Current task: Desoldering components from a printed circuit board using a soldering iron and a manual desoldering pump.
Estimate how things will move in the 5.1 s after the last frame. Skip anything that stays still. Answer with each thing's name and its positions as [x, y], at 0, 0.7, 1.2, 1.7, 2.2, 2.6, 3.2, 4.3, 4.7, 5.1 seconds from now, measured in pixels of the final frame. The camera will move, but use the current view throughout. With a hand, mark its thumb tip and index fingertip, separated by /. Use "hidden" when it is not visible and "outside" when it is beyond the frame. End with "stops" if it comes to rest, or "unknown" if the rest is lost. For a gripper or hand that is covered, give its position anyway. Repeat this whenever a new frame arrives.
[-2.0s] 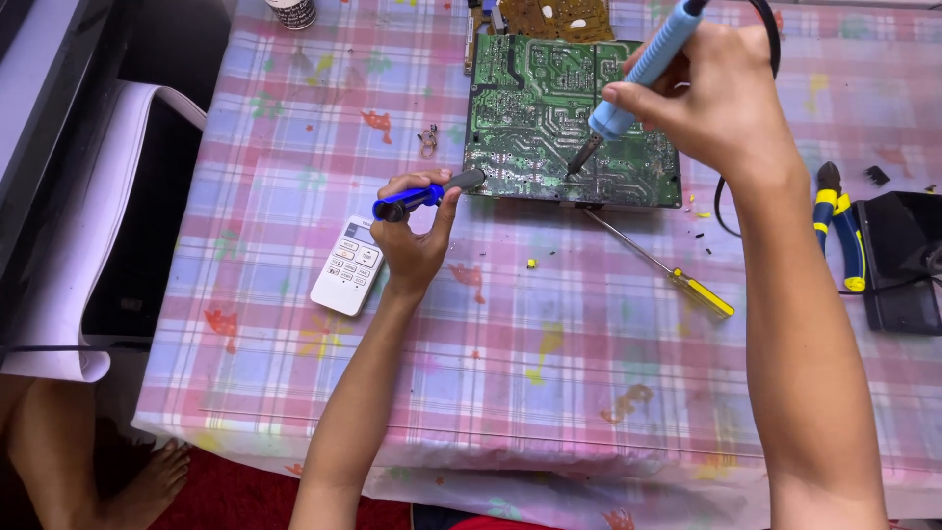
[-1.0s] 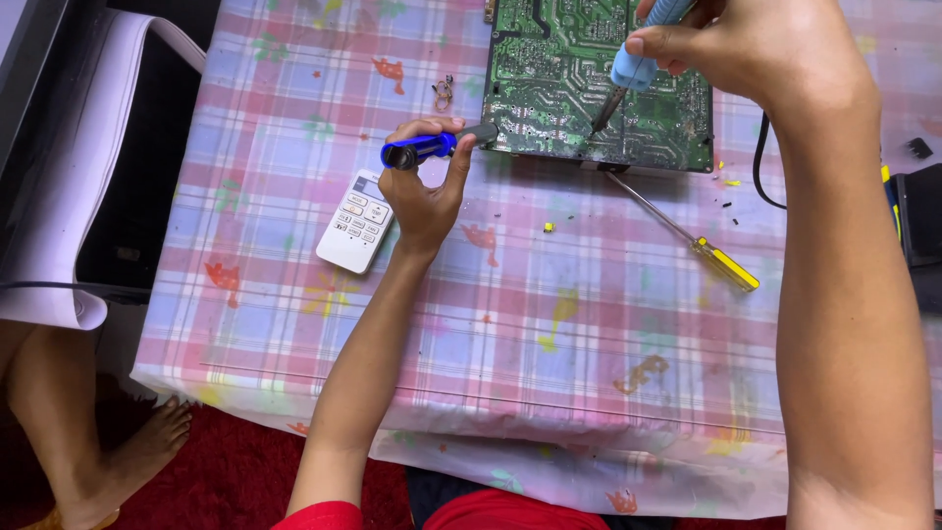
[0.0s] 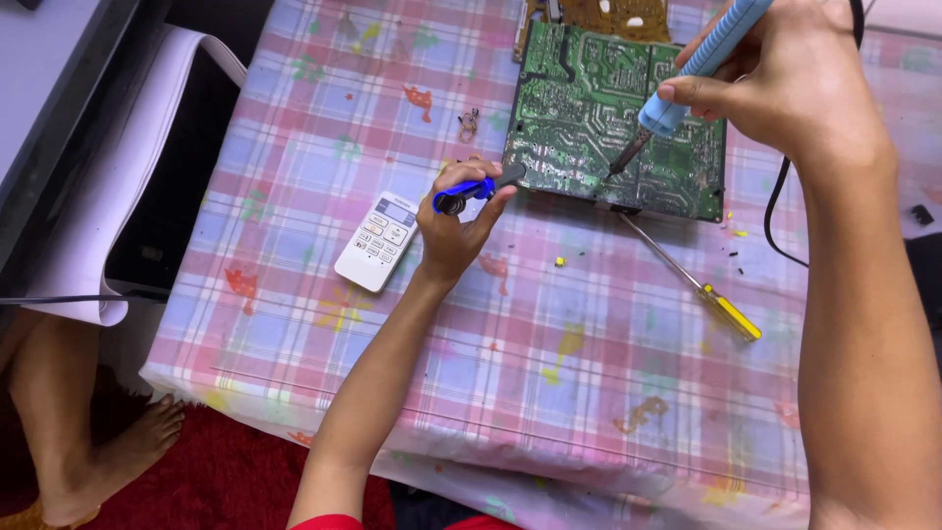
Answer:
light blue soldering iron: [684, 85] [624, 52] [710, 107] [749, 232] [739, 247] [704, 268] [683, 270] [717, 260] [727, 262] [698, 277]
blue and grey desoldering pump: [478, 188] [473, 180] [476, 186] [482, 193] [478, 188] [479, 188] [496, 198] stops
left hand: [511, 193]/[483, 176] [502, 184]/[475, 166] [505, 192]/[476, 173] [514, 201]/[486, 184] [506, 193]/[478, 178] [503, 191]/[476, 175] [522, 203]/[495, 190] stops
right hand: [664, 97]/[687, 77] [602, 69]/[631, 56] [695, 100]/[702, 88] [754, 223]/[764, 227] [747, 240]/[756, 239] [689, 281]/[704, 267] [672, 284]/[681, 270] [709, 266]/[724, 255] [720, 259]/[732, 259] [686, 286]/[695, 273]

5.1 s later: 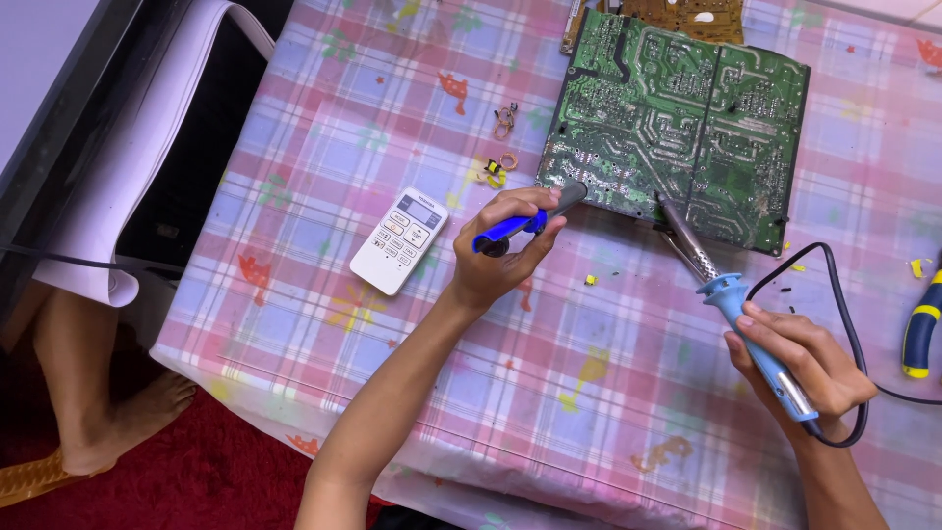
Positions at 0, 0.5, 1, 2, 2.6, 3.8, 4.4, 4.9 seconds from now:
light blue soldering iron: [748, 324] [754, 316] [712, 337] [808, 271] [798, 191] [760, 157] [786, 158] [788, 158]
right hand: [732, 331]/[745, 319] [746, 327]/[763, 317] [699, 345]/[704, 339] [818, 258]/[818, 253] [804, 159]/[810, 175] [734, 143]/[753, 143] [776, 132]/[788, 139] [776, 134]/[789, 138]

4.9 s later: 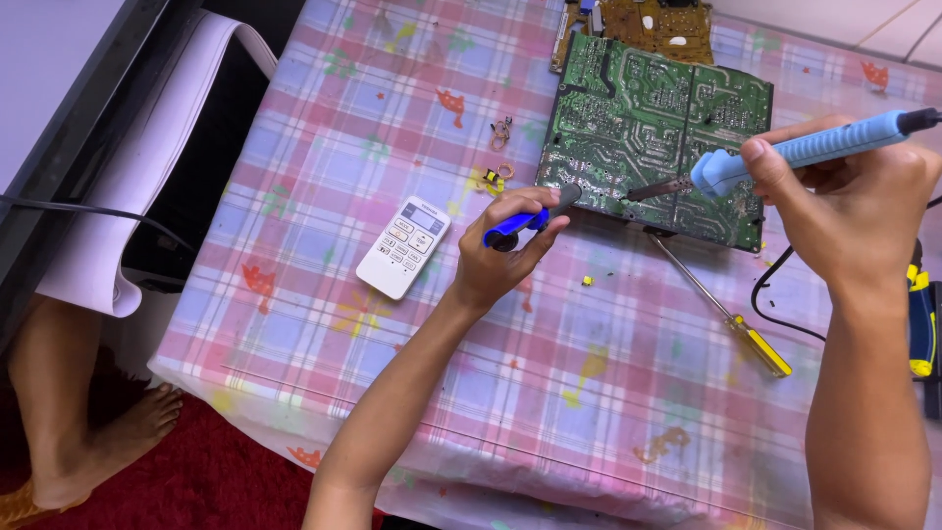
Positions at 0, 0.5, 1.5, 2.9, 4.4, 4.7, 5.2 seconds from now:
light blue soldering iron: [765, 159] [821, 210] [800, 225] [796, 241] [786, 258] [788, 270] [782, 284]
blue and grey desoldering pump: [533, 219] [559, 241] [558, 237] [512, 215] [529, 225] [563, 213] [567, 208]
left hand: [564, 228]/[538, 211] [589, 253]/[568, 234] [587, 247]/[564, 227] [502, 242]/[528, 229] [549, 227]/[530, 217] [582, 234]/[560, 208] [577, 225]/[564, 199]
right hand: [754, 138]/[765, 142] [861, 189]/[864, 201] [824, 212]/[826, 229] [815, 226]/[819, 246] [803, 259]/[809, 260] [796, 272]/[797, 265] [777, 286]/[785, 281]

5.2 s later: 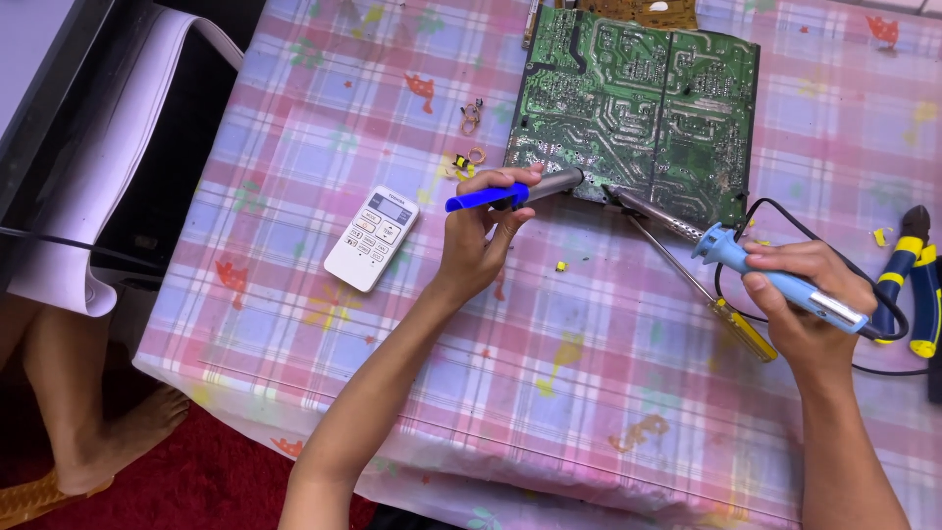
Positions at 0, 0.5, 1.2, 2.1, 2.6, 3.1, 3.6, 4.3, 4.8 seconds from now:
light blue soldering iron: [754, 265] [740, 274] [715, 294] [712, 296] [705, 296] [722, 288] [804, 261] [771, 264] [758, 260]
blue and grey desoldering pump: [515, 193] [510, 193] [522, 200] [523, 199] [527, 201] [534, 201] [604, 142] [483, 91] [423, 140]
left hand: [528, 210]/[510, 184] [525, 211]/[500, 185] [538, 220]/[513, 193] [535, 218]/[513, 191] [540, 223]/[521, 193] [544, 223]/[528, 194] [612, 179]/[621, 145] [512, 101]/[498, 74] [442, 135]/[426, 118]
right hand: [748, 267]/[756, 262] [737, 277]/[746, 274] [700, 301]/[709, 295] [697, 305]/[703, 299] [691, 310]/[696, 301] [708, 294]/[722, 289] [809, 258]/[812, 255] [779, 262]/[779, 258] [770, 261]/[770, 259]

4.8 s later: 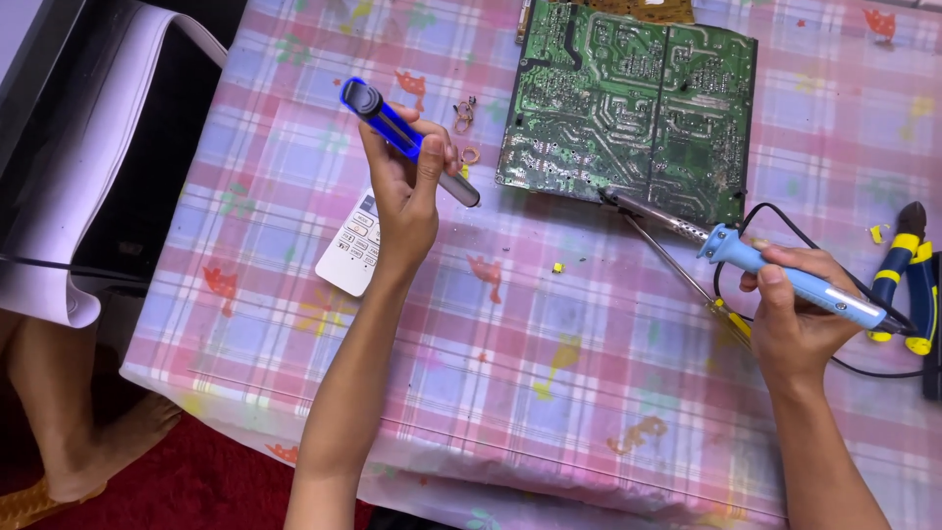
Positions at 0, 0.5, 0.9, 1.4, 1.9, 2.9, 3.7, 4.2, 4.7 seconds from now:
light blue soldering iron: [757, 262] [760, 252] [760, 250] [765, 249] [766, 252] [766, 252] [780, 212] [737, 150] [730, 142]
blue and grey desoldering pump: [414, 144] [434, 194] [431, 163] [475, 180] [492, 189] [533, 197] [527, 193] [515, 186] [514, 185]
left hand: [433, 139]/[416, 122] [400, 203]/[449, 216] [439, 176]/[407, 174] [507, 191]/[495, 176] [525, 204]/[498, 153] [551, 213]/[536, 187] [545, 207]/[533, 183] [534, 201]/[521, 173] [532, 200]/[521, 174]
right hand: [769, 264]/[769, 261] [775, 249]/[778, 246] [779, 247]/[780, 243] [784, 243]/[780, 245] [780, 248]/[781, 246] [787, 248]/[797, 245] [793, 196]/[789, 202] [736, 128]/[741, 128] [718, 135]/[731, 124]

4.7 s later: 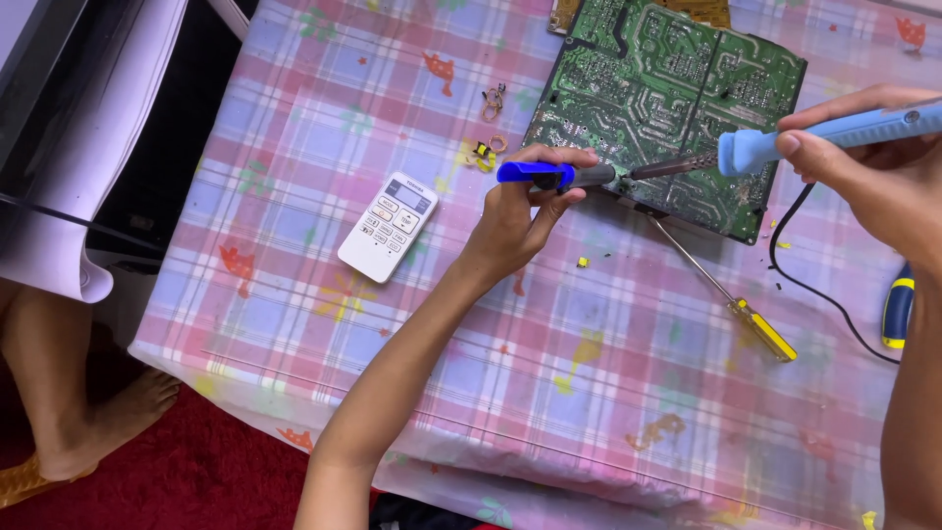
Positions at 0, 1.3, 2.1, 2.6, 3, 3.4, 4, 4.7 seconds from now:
light blue soldering iron: [783, 143] [777, 146] [778, 150] [784, 131] [786, 147] [860, 151] [900, 203] [807, 224]
blue and grey desoldering pump: [561, 175] [557, 170] [562, 173] [560, 171] [563, 176] [592, 149] [642, 113] [490, 143]
left hand: [578, 191]/[568, 164] [575, 188]/[562, 157] [575, 193]/[563, 162] [573, 191]/[561, 160] [574, 197]/[564, 165] [605, 181]/[612, 144] [647, 153]/[664, 96] [506, 154]/[483, 125]
right hand: [772, 134]/[785, 124] [759, 145]/[771, 127] [764, 143]/[774, 135] [775, 123]/[788, 112] [778, 130]/[789, 129] [881, 140]/[892, 131] [924, 198]/outside [821, 216]/[820, 217]

